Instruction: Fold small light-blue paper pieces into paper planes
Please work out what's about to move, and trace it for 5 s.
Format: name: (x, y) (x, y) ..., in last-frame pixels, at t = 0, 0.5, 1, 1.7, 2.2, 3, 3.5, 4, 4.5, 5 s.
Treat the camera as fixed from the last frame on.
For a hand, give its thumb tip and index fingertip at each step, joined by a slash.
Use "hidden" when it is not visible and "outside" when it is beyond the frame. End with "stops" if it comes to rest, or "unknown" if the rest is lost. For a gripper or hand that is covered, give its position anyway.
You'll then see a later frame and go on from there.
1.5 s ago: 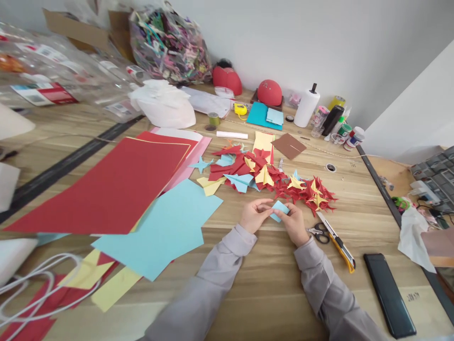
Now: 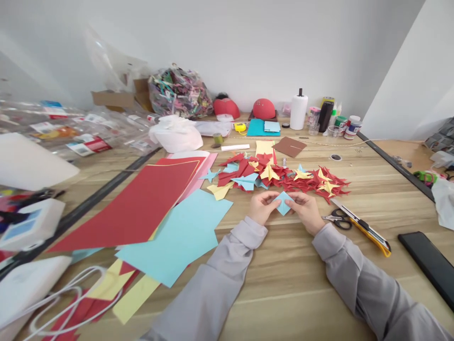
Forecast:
left hand: (283, 202)/(280, 196) (282, 200)/(280, 195) (282, 197)/(284, 198) (289, 205)/(285, 202) (284, 201)/(285, 201) (281, 195)/(283, 200) (284, 198)/(284, 201) (286, 202)/(284, 206) (286, 204)/(286, 195) (282, 197)/(282, 196)

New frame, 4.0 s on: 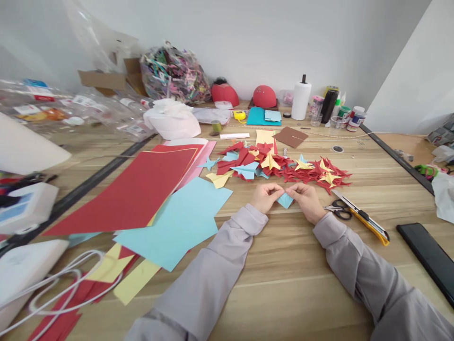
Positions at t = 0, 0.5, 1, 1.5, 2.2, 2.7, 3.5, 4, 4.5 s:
small light-blue paper square: (285, 200) (287, 195) (284, 194) (284, 190) (287, 191) (286, 191) (285, 188) (281, 180) (285, 193)
left hand: (287, 191)/(285, 195) (288, 193)/(287, 184) (284, 186)/(283, 185) (281, 183)/(277, 182) (286, 187)/(282, 190) (282, 192)/(286, 185) (280, 190)/(285, 190) (284, 186)/(282, 186) (283, 187)/(282, 185)
right hand: (285, 190)/(287, 194) (291, 184)/(291, 190) (285, 191)/(286, 190) (287, 187)/(287, 190) (290, 185)/(288, 188) (289, 185)/(285, 189) (288, 192)/(284, 187) (291, 185)/(283, 183) (288, 186)/(287, 185)

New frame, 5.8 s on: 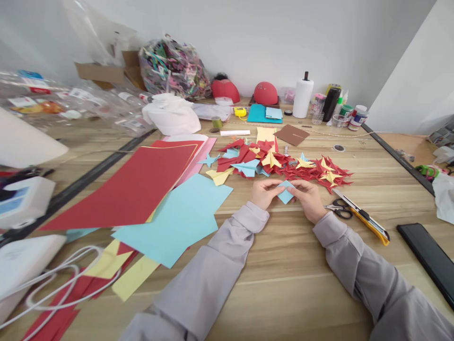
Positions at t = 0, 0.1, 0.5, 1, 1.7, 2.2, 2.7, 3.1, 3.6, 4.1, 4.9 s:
small light-blue paper square: (286, 193) (286, 193) (285, 194) (285, 195) (284, 194) (283, 192) (284, 193) (286, 192) (288, 188) (289, 184) (286, 180)
right hand: (287, 188)/(287, 185) (287, 188)/(287, 185) (287, 190)/(287, 184) (288, 189)/(289, 185) (288, 188)/(286, 183) (288, 186)/(286, 188) (287, 187)/(287, 189) (290, 183)/(288, 185) (292, 182)/(292, 188) (296, 179)/(295, 186) (293, 184)/(294, 179)

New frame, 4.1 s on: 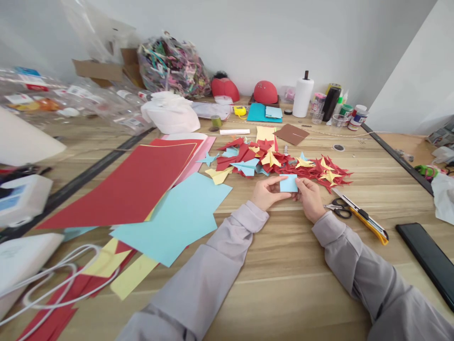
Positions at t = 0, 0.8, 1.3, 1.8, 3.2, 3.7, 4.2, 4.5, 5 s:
left hand: (291, 194)/(289, 179) (286, 184)/(285, 178) (285, 185)/(284, 180) (283, 184)/(282, 177) (288, 190)/(278, 180) (289, 191)/(281, 183) stops
right hand: (295, 179)/(294, 185) (292, 183)/(294, 179) (286, 188)/(287, 183) (287, 189)/(288, 180) (294, 181)/(298, 183) stops

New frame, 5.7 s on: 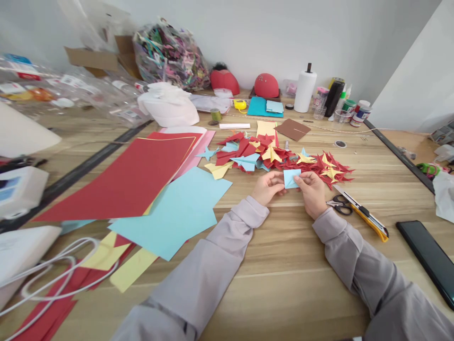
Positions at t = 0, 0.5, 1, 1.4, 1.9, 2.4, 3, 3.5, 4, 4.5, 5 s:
right hand: (295, 177)/(301, 177) (293, 178)/(299, 178) (292, 179)/(298, 179) (288, 183)/(295, 180) (291, 180)/(296, 179) (294, 178)/(299, 178) (293, 178)/(298, 178) (286, 183)/(290, 184) (288, 182)/(294, 189) (290, 179)/(297, 192) (288, 180)/(292, 188)

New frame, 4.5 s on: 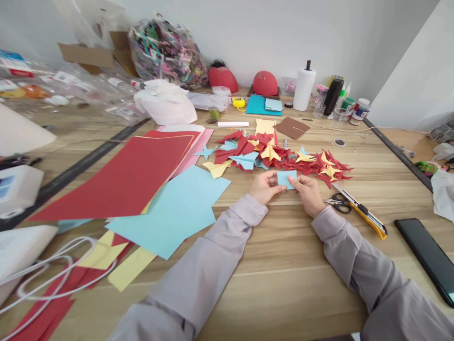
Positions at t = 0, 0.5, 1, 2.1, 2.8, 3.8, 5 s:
left hand: (291, 188)/(285, 176) (289, 185)/(283, 172) (289, 186)/(283, 172) (287, 182)/(283, 169) (281, 176)/(276, 166) (280, 173)/(278, 169) (282, 176)/(276, 172)
right hand: (289, 178)/(296, 190) (287, 179)/(291, 187) (285, 182)/(283, 181) (288, 178)/(285, 181) (282, 186)/(282, 188) (279, 189)/(282, 195) (282, 184)/(283, 192)

